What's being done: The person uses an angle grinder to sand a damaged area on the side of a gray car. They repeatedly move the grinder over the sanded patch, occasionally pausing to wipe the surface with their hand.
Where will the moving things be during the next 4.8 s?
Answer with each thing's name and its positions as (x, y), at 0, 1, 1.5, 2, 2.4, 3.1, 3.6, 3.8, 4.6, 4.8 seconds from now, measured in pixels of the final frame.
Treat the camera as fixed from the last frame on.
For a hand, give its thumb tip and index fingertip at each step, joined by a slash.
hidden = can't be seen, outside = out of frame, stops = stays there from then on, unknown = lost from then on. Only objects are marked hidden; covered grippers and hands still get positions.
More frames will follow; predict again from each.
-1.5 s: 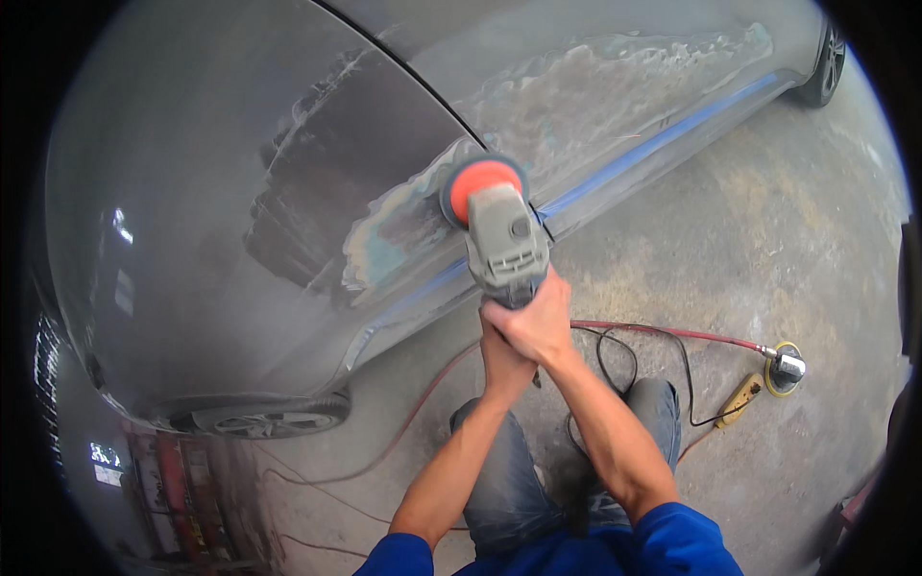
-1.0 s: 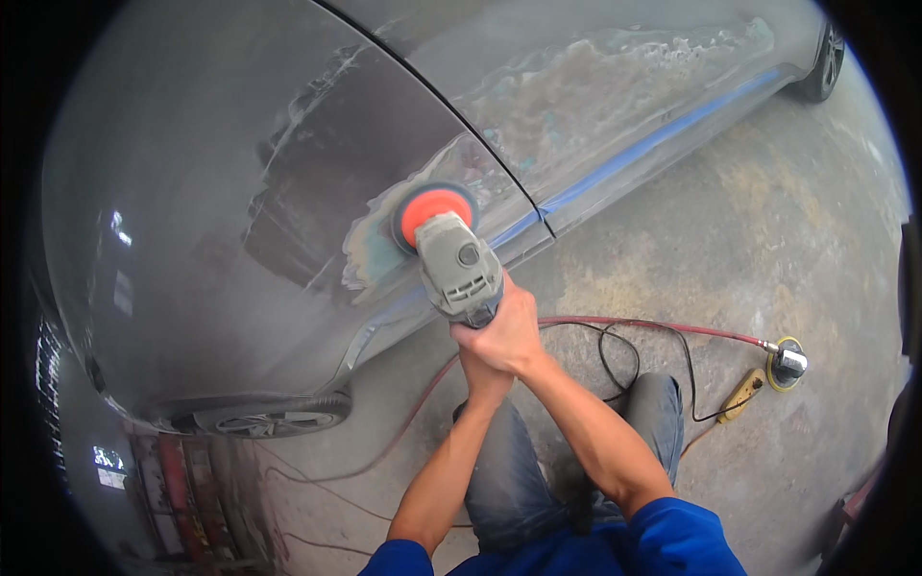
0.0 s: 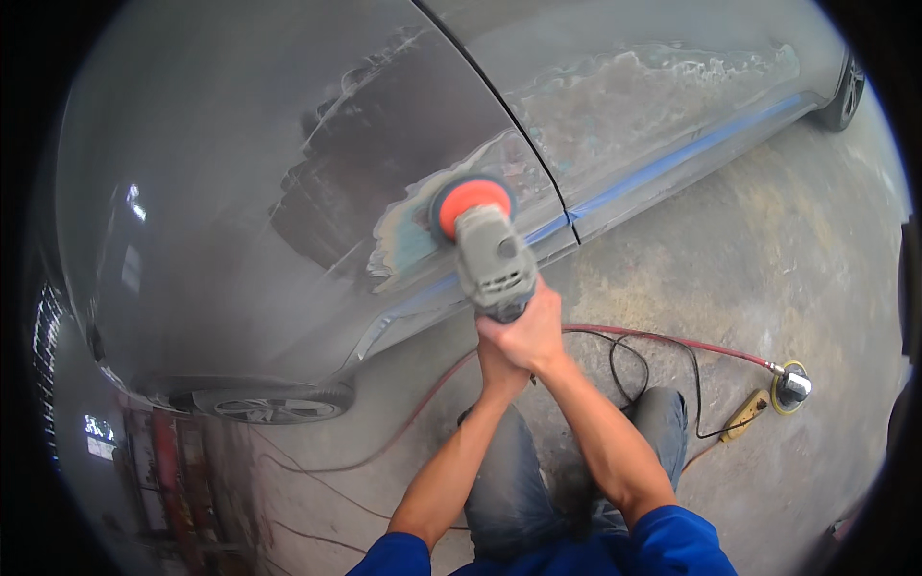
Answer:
gray angle grinder with orange disc: (493, 256) (486, 242) (512, 242) (503, 236) (465, 270) (440, 296) (486, 254) (424, 318) (473, 291) (512, 268)
left hand: (542, 331)/(505, 303) (535, 321)/(499, 291) (549, 329)/(507, 294) (547, 327)/(507, 293) (526, 335)/(496, 306) (508, 346)/(484, 322) (509, 342)/(482, 314) (499, 360)/(475, 334) (504, 357)/(471, 329) (513, 351)/(480, 315)
right hand: (481, 313)/(508, 261) (474, 299)/(500, 253) (491, 299)/(518, 252) (486, 299)/(511, 252) (458, 322)/(485, 274) (437, 347)/(460, 300) (449, 323)/(478, 277) (434, 360)/(456, 311) (462, 339)/(481, 302) (472, 323)/(487, 293)

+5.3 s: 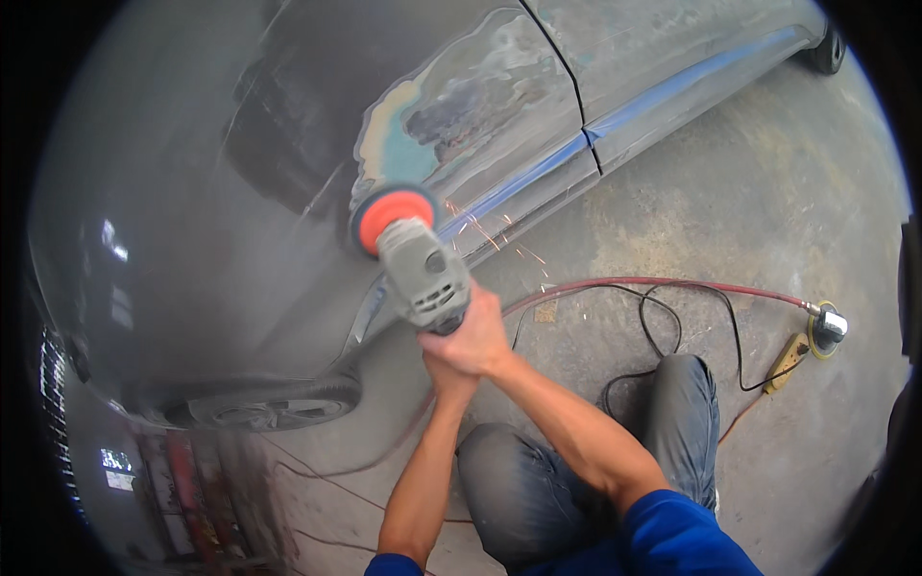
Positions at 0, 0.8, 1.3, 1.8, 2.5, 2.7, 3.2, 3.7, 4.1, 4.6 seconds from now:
gray angle grinder with orange disc: (422, 271) (437, 263) (435, 271) (463, 274) (471, 221) (446, 235) (504, 214) (551, 239) (470, 266) (462, 276)
left hand: (486, 326)/(462, 304) (469, 317)/(440, 288) (471, 324)/(437, 297) (495, 341)/(465, 317) (528, 310)/(494, 282) (527, 309)/(495, 280) (539, 315)/(496, 279) (554, 330)/(516, 286) (487, 323)/(456, 300) (488, 334)/(462, 311)
right hand: (426, 324)/(442, 267) (422, 311)/(431, 272) (420, 322)/(429, 285) (440, 334)/(456, 284) (451, 297)/(473, 243) (443, 298)/(461, 241) (463, 289)/(486, 244) (501, 287)/(517, 272) (436, 320)/(448, 288) (439, 329)/(454, 292)

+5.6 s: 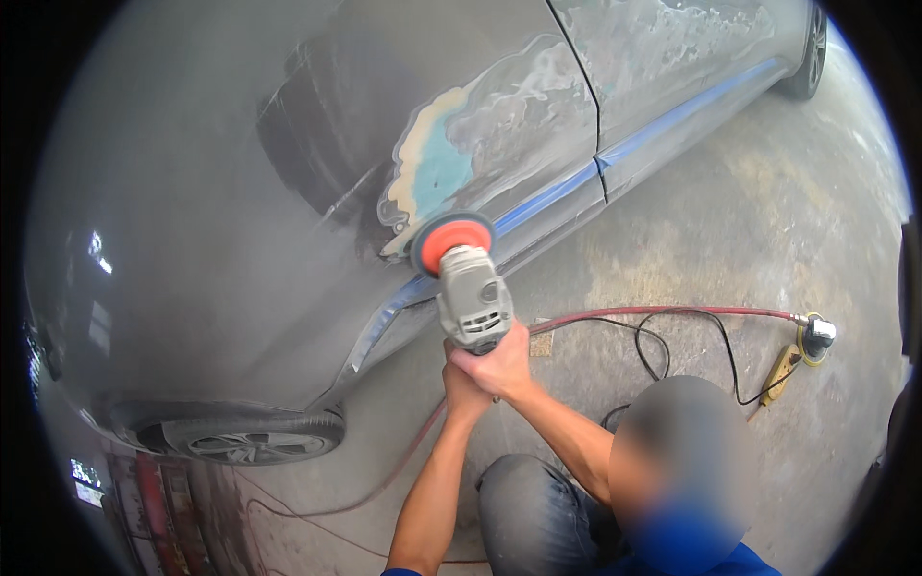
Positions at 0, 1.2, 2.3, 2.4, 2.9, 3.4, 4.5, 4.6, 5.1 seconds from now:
gray angle grinder with orange disc: (473, 294) (472, 280) (487, 257) (487, 223) (513, 223) (520, 202) (461, 242) (476, 226) (516, 177)
left hand: (505, 357)/(472, 331) (469, 372)/(422, 340) (559, 330)/(523, 301) (558, 319)/(521, 293) (567, 314)/(517, 285) (574, 304)/(518, 275) (529, 328)/(492, 302) (533, 326)/(494, 298) (566, 287)/(519, 254)
right hand: (459, 340)/(478, 302) (436, 339)/(439, 310) (486, 311)/(514, 255) (485, 297)/(513, 238) (500, 283)/(523, 226) (508, 265)/(530, 211) (465, 299)/(494, 239) (471, 291)/(502, 232) (512, 237)/(540, 186)

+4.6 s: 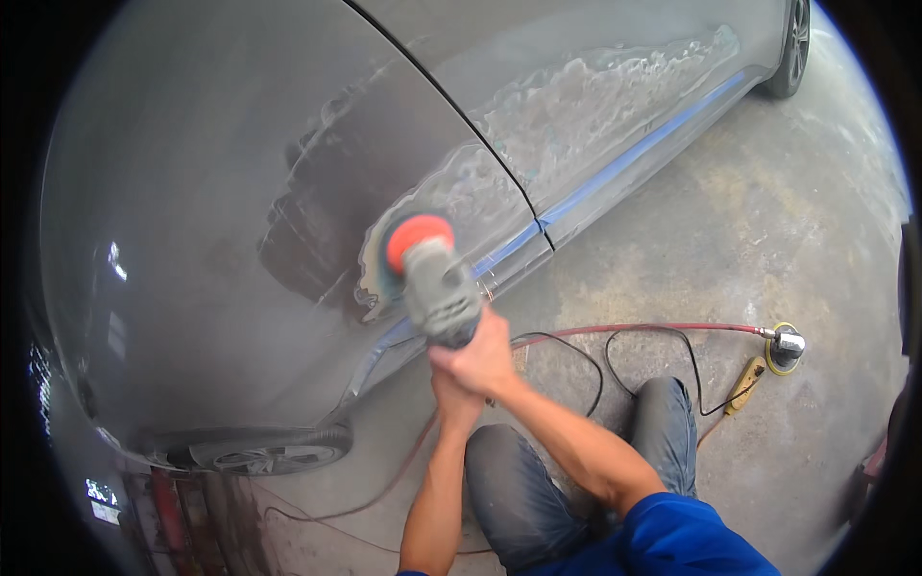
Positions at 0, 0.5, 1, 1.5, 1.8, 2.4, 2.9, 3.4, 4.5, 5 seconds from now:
gray angle grinder with orange disc: (438, 287) (467, 245) (438, 270) (511, 243) (523, 239) (500, 220) (478, 276) (492, 286) (570, 222) (592, 203)
left hand: (490, 361)/(459, 338) (516, 329)/(477, 302) (504, 341)/(479, 318) (546, 324)/(501, 291) (555, 324)/(509, 290) (551, 317)/(505, 284) (522, 353)/(499, 330) (530, 352)/(495, 327) (582, 313)/(545, 272) (595, 302)/(556, 262)
right hand: (431, 345)/(455, 295) (458, 306)/(484, 256) (440, 328)/(466, 283) (497, 293)/(516, 251) (506, 291)/(525, 250) (499, 280)/(521, 234) (478, 325)/(501, 282) (486, 335)/(503, 294) (553, 263)/(565, 244) (572, 242)/(583, 222)

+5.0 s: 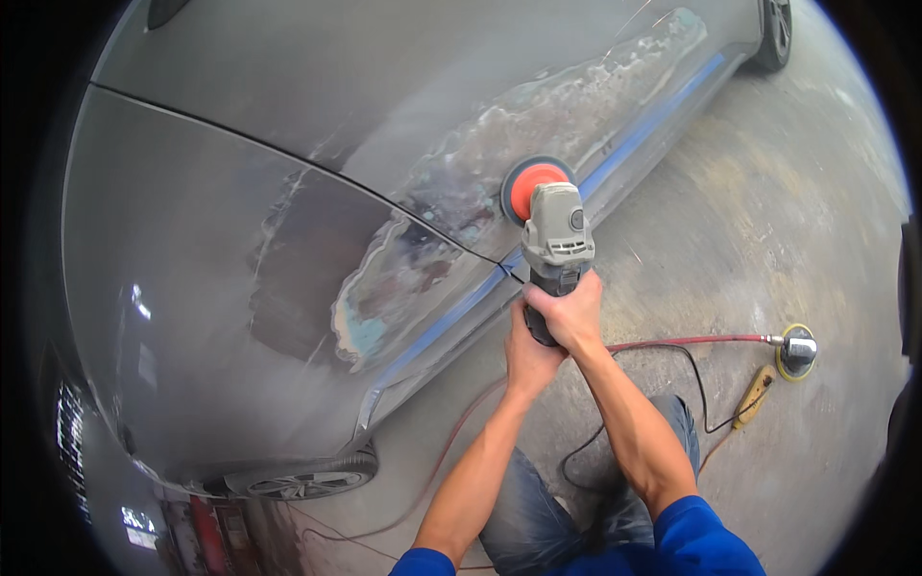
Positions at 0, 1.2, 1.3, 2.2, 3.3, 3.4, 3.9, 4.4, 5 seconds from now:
gray angle grinder with orange disc: (555, 239) (530, 225) (510, 233) (502, 197) (618, 128) (577, 157) (538, 314) (571, 339) (583, 350)
left hand: (570, 336)/(529, 300) (571, 319)/(528, 293) (565, 321)/(520, 294) (571, 290)/(518, 254) (617, 234)/(572, 189) (596, 262)/(548, 215) (570, 406)/(523, 370) (597, 420)/(553, 388) (606, 436)/(565, 408)
right hand: (528, 288)/(544, 262) (510, 284)/(536, 240) (500, 294)/(521, 244) (505, 255)/(523, 216) (598, 156)/(597, 156) (561, 199)/(567, 186) (531, 362)/(542, 334) (555, 378)/(568, 359) (593, 384)/(574, 383)

